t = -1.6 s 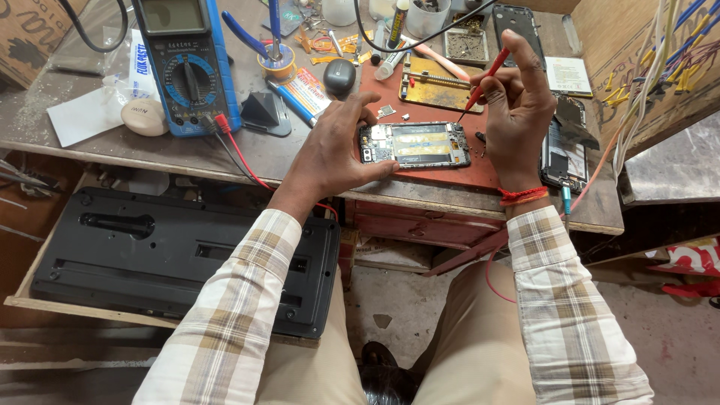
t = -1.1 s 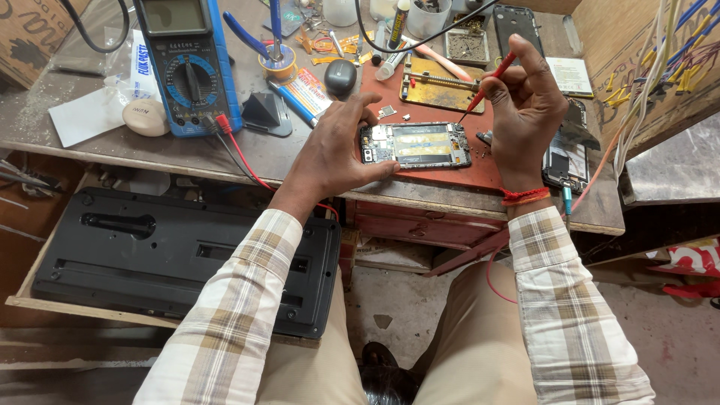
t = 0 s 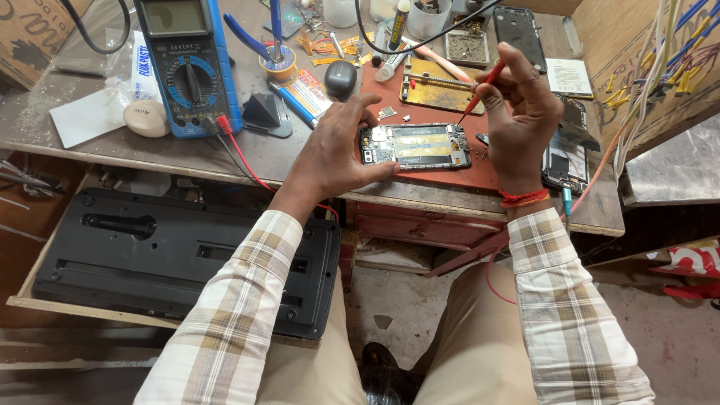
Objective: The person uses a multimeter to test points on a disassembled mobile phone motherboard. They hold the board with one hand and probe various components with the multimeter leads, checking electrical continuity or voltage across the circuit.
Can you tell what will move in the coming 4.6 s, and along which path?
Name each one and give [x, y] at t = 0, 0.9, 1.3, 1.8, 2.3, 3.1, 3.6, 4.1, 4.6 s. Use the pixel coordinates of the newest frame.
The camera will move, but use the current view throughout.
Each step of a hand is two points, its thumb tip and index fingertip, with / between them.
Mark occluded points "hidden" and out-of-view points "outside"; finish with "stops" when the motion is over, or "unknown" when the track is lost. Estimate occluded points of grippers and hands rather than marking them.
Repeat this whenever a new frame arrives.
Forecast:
right hand: [477, 84]/[503, 45] [471, 86]/[498, 48] [474, 86]/[500, 48] [488, 79]/[511, 52] [480, 82]/[505, 65] [481, 84]/[499, 63] [479, 87]/[499, 72] [477, 85]/[494, 65] [476, 83]/[499, 65]

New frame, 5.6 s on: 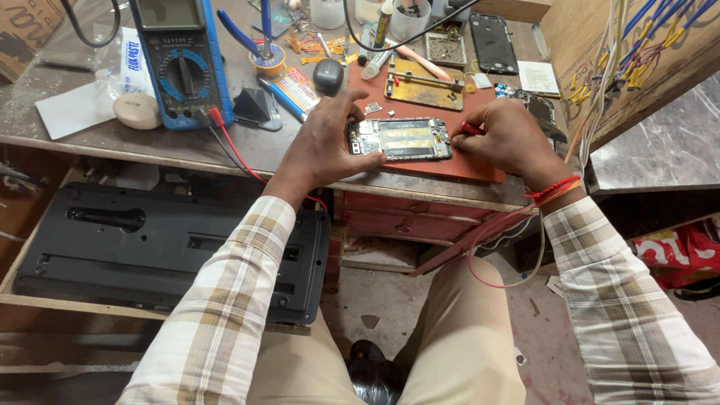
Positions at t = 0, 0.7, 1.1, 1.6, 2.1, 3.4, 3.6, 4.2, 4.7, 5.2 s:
red precision screwdriver: [471, 129] [483, 118] [484, 128] [482, 141] [468, 146] [444, 154] [451, 150] stops
right hand: [457, 140]/[462, 130] [470, 127]/[480, 124] [470, 133]/[467, 130] [463, 152]/[468, 142] [450, 155]/[461, 137] [445, 147]/[447, 142] [449, 144]/[449, 140] [449, 147]/[446, 139] [451, 155]/[450, 150] [457, 152]/[457, 148]

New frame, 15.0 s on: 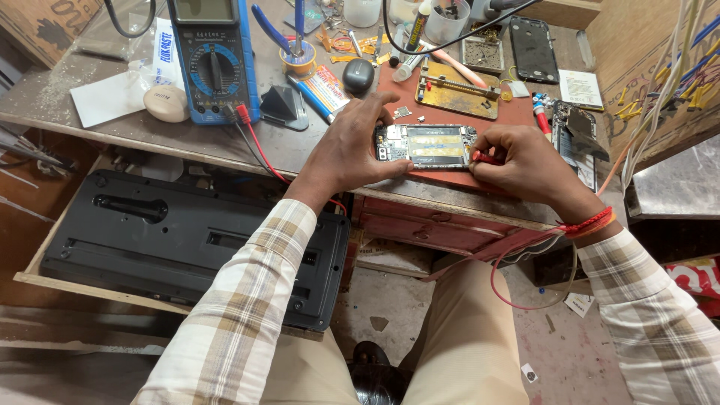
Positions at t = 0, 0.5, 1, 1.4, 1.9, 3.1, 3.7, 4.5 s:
red precision screwdriver: [485, 158] [492, 159] [489, 164] [489, 156] [492, 148] [485, 149] [484, 156] [524, 138]
right hand: [477, 167]/[477, 160] [480, 165]/[476, 156] [474, 168]/[480, 161] [474, 168]/[480, 166] [472, 163]/[476, 159] [476, 158]/[479, 152] [481, 162]/[479, 153] [502, 149]/[496, 150]

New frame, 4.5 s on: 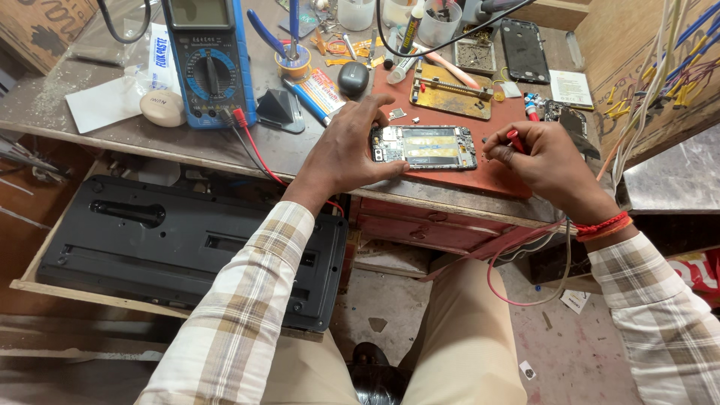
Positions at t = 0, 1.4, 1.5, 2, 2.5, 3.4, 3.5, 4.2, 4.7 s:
red precision screwdriver: [516, 139] [513, 149] [509, 153] [500, 170] [499, 171] [482, 172] stops
right hand: [495, 150]/[489, 152] [487, 158]/[485, 152] [484, 162]/[485, 150] [472, 165]/[474, 154] [474, 167]/[474, 159] [468, 170]/[480, 164] [467, 171]/[483, 165] [479, 160]/[479, 160] [487, 157]/[472, 155]

